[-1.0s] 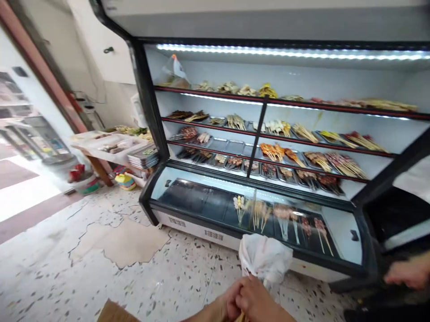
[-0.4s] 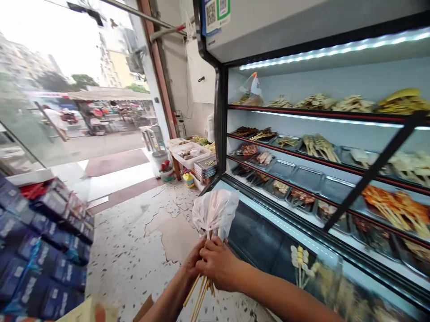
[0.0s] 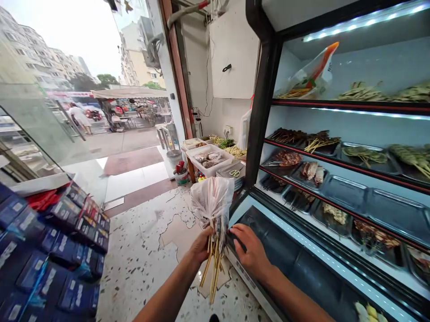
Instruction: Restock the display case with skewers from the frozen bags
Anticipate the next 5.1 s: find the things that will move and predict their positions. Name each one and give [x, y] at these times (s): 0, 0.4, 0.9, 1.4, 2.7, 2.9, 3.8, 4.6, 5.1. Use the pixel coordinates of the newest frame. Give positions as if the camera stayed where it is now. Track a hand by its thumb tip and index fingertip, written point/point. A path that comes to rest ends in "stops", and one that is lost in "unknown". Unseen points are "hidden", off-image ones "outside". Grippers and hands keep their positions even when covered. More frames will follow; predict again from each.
white plastic bag of skewers: [213, 215] [216, 181] [222, 164] [227, 159] stops
left hand: [217, 232]/[222, 230] [215, 193]/[218, 193] [219, 171]/[220, 172] unknown
right hand: [237, 243]/[229, 232] [214, 183]/[217, 183] [220, 167]/[221, 169] [227, 162]/[227, 164] [230, 163]/[229, 164] [231, 164]/[229, 164] [231, 158]/[231, 158] [231, 158]/[231, 159] [239, 161]/[239, 163]

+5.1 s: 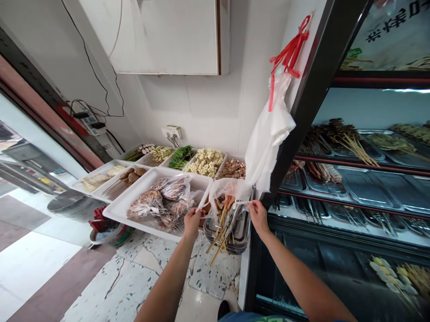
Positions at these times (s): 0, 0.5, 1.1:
right hand: [250, 204]/[249, 206] [251, 215]/[254, 216] [226, 245]/[228, 254]

